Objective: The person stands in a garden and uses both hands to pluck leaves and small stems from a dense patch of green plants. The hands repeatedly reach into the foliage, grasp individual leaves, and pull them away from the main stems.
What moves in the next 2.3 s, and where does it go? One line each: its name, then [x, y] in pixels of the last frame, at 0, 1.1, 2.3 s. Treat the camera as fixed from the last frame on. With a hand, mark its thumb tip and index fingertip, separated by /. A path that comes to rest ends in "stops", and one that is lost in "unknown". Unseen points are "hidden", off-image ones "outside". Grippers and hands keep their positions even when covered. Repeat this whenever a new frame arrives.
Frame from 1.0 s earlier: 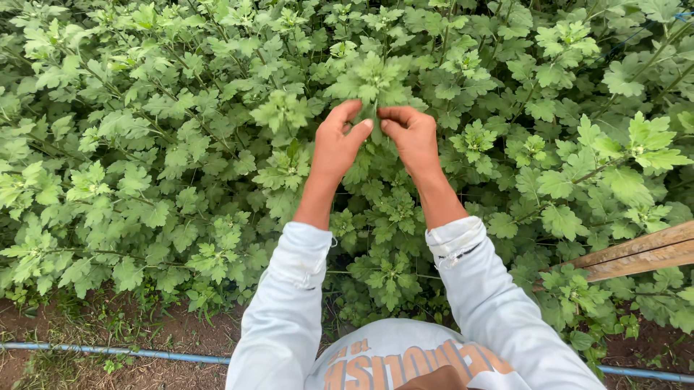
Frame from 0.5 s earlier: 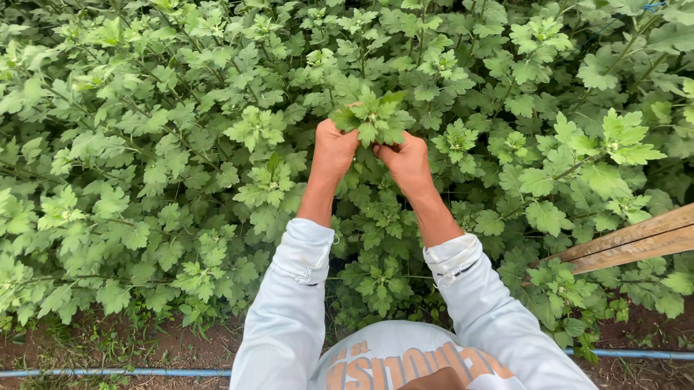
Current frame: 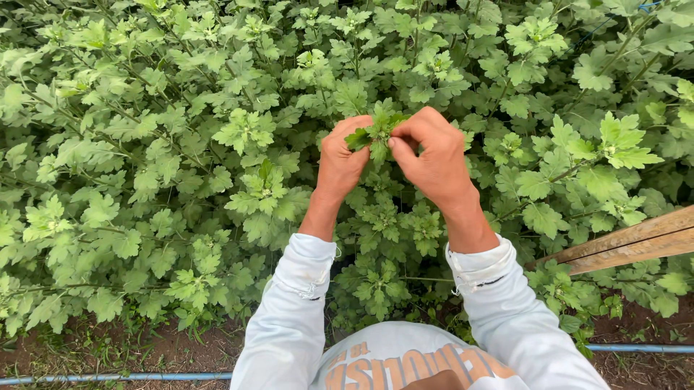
leafy green plant shoot with buds: [380, 131] [384, 136] [364, 48]
left hand: [374, 134]/[380, 125] [382, 143]/[386, 139] [378, 122]/[379, 100]
right hand: [394, 136]/[394, 136] [402, 143]/[400, 142] [389, 91]/[391, 71]

